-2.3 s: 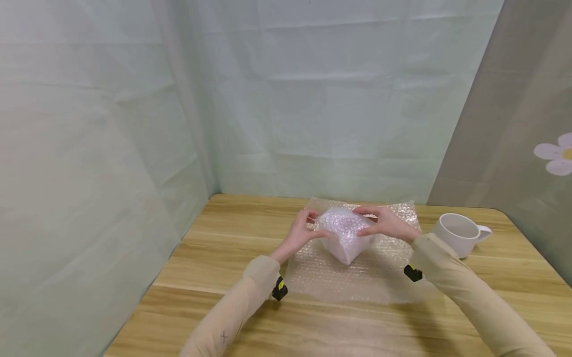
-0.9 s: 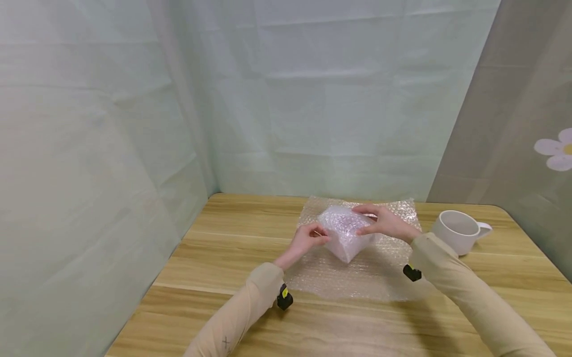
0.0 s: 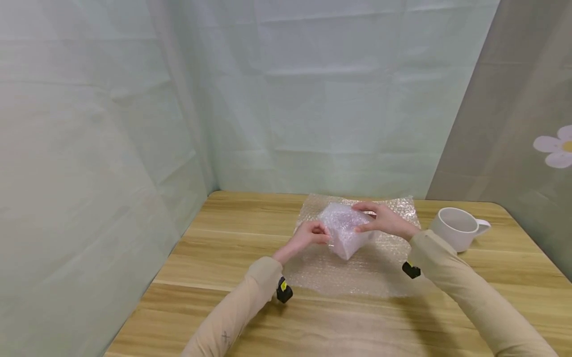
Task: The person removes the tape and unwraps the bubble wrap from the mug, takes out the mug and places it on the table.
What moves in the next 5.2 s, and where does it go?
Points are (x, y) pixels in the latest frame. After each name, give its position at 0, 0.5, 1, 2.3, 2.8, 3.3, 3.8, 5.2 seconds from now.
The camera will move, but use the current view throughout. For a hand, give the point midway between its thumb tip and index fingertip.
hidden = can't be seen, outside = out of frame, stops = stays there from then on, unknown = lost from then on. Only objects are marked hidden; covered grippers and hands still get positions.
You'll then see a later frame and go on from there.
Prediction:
bubble wrap sheet: (345, 229) (345, 230) (345, 230) (346, 229) (346, 229) (347, 228) (350, 224) (358, 222)
left hand: (320, 237) (318, 237) (317, 229) (314, 221) (320, 222) stops
right hand: (345, 219) (344, 219) (345, 219) (345, 218) (345, 218) (348, 211) (352, 204) (372, 192)

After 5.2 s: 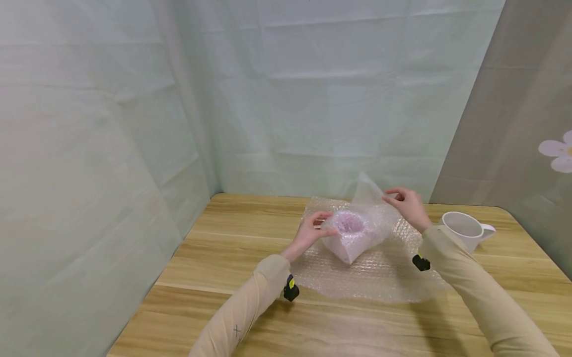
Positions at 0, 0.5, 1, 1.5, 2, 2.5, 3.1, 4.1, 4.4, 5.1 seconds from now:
left hand: (326, 224) (326, 223) (325, 223) (325, 223) (325, 224) (325, 224) (325, 223) (322, 216) (318, 213) (309, 209)
right hand: (374, 195) (386, 194) (387, 199) (372, 210) (365, 222) (360, 227) (355, 231) stops

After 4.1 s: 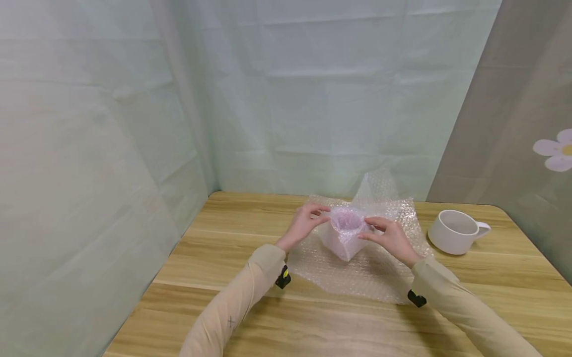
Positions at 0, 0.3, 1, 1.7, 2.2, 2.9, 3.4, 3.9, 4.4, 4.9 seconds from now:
left hand: (320, 214) (317, 211) (307, 207) (298, 203) (300, 209) (294, 204) (293, 206) (313, 204) (324, 213) (328, 218)

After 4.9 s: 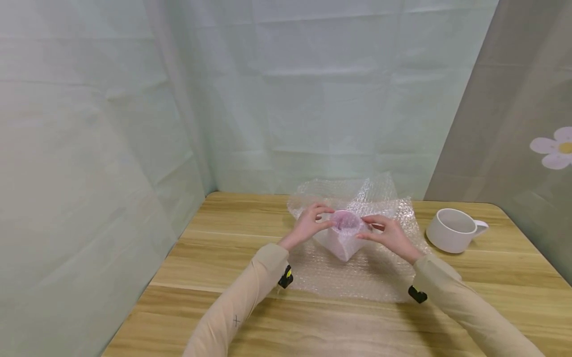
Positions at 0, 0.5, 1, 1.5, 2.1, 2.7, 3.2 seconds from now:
bubble wrap sheet: (348, 218) (347, 218) (348, 218) (350, 219) (356, 224) (360, 227) (362, 229)
right hand: (351, 229) (346, 219) (346, 216) (362, 217) (381, 226) (388, 251) (388, 259)

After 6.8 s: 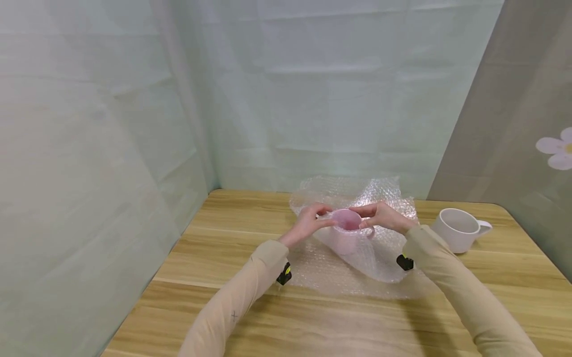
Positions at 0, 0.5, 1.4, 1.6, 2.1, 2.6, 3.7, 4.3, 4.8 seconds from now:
left hand: (326, 218) (315, 224) (299, 223) (303, 225) (297, 239) (289, 253) stops
right hand: (344, 219) (344, 219) (345, 219) (344, 219) (345, 219) (344, 219) (347, 217) (354, 223) (354, 226)

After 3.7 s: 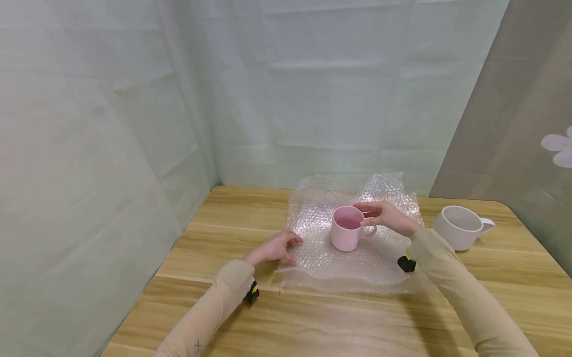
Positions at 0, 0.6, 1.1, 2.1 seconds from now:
right hand: (349, 216) (357, 222) stops

